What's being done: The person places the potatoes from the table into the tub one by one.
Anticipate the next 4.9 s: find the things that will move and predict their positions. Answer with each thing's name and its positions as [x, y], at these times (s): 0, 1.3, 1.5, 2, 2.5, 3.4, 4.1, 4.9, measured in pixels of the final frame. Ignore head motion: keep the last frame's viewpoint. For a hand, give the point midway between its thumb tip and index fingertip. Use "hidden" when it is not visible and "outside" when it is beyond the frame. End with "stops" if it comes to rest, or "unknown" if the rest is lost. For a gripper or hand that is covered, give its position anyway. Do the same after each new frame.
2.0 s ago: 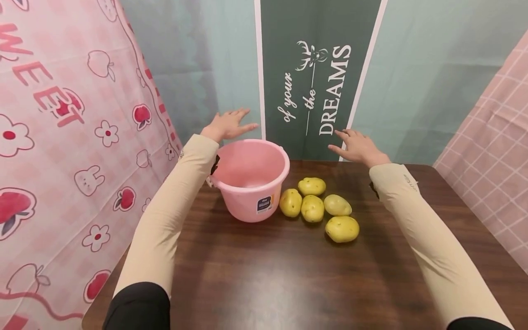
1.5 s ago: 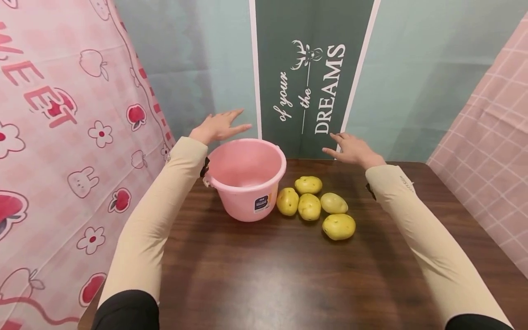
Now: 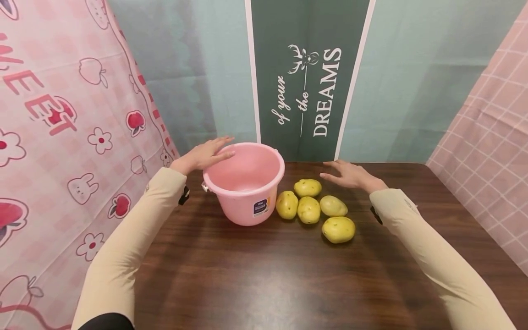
pale yellow potato: [333, 206] [333, 206] [333, 206] [333, 206] [334, 207] [328, 191] [320, 171] [308, 160]
right hand: [330, 169] [332, 196] [332, 199] [330, 207] [331, 206] [324, 186] [317, 166] [306, 153]

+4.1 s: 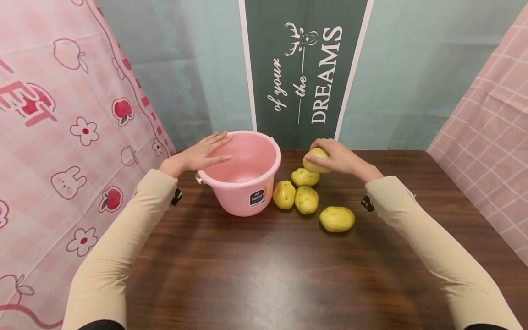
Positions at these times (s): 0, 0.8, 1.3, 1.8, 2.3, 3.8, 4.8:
pale yellow potato: [318, 160] [305, 149] [299, 143] [289, 140] [281, 139] [265, 147] [262, 154]
right hand: [315, 155] [304, 142] [296, 135] [286, 132] [277, 133] [259, 144] [257, 144]

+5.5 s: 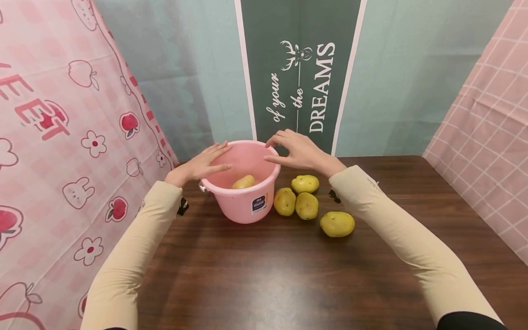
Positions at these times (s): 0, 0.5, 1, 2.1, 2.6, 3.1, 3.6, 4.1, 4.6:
right hand: [271, 154] [281, 155] [293, 157] [304, 169] [310, 174] [313, 179] [318, 184] [322, 190] [324, 197]

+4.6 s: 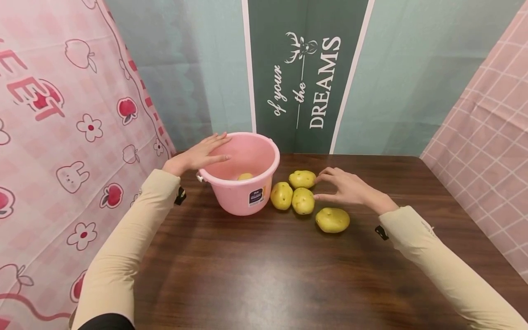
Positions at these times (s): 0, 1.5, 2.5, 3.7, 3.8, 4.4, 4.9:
large yellow potato: [332, 220] [331, 219] [330, 219] [322, 178] [320, 176] [317, 174] [311, 170]
right hand: [321, 193] [326, 219] [328, 224] [319, 182] [318, 181] [315, 179] [309, 174]

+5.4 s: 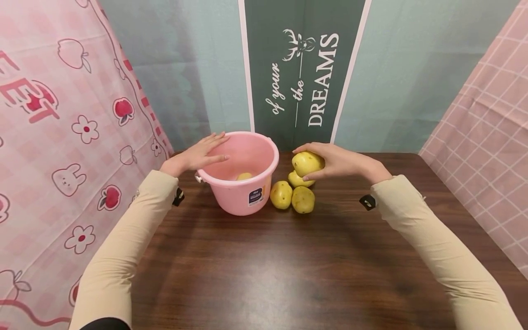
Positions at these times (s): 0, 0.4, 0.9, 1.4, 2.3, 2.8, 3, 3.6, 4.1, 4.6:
large yellow potato: [308, 165] [304, 162] [299, 160] [292, 159] [276, 159] [271, 157] [269, 157] [264, 156] [262, 157] [258, 158]
right hand: [305, 168] [301, 165] [296, 163] [288, 161] [272, 162] [267, 161] [266, 160] [260, 159] stops

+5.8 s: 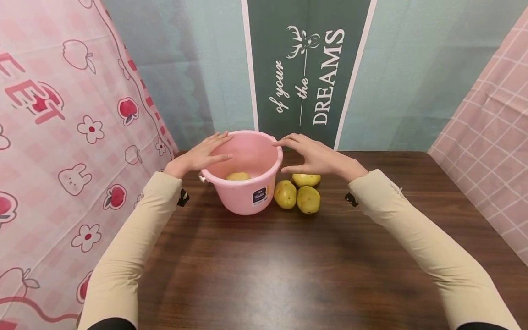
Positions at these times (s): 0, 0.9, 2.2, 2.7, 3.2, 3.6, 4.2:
right hand: [283, 159] [316, 173] [309, 198] [308, 201] stops

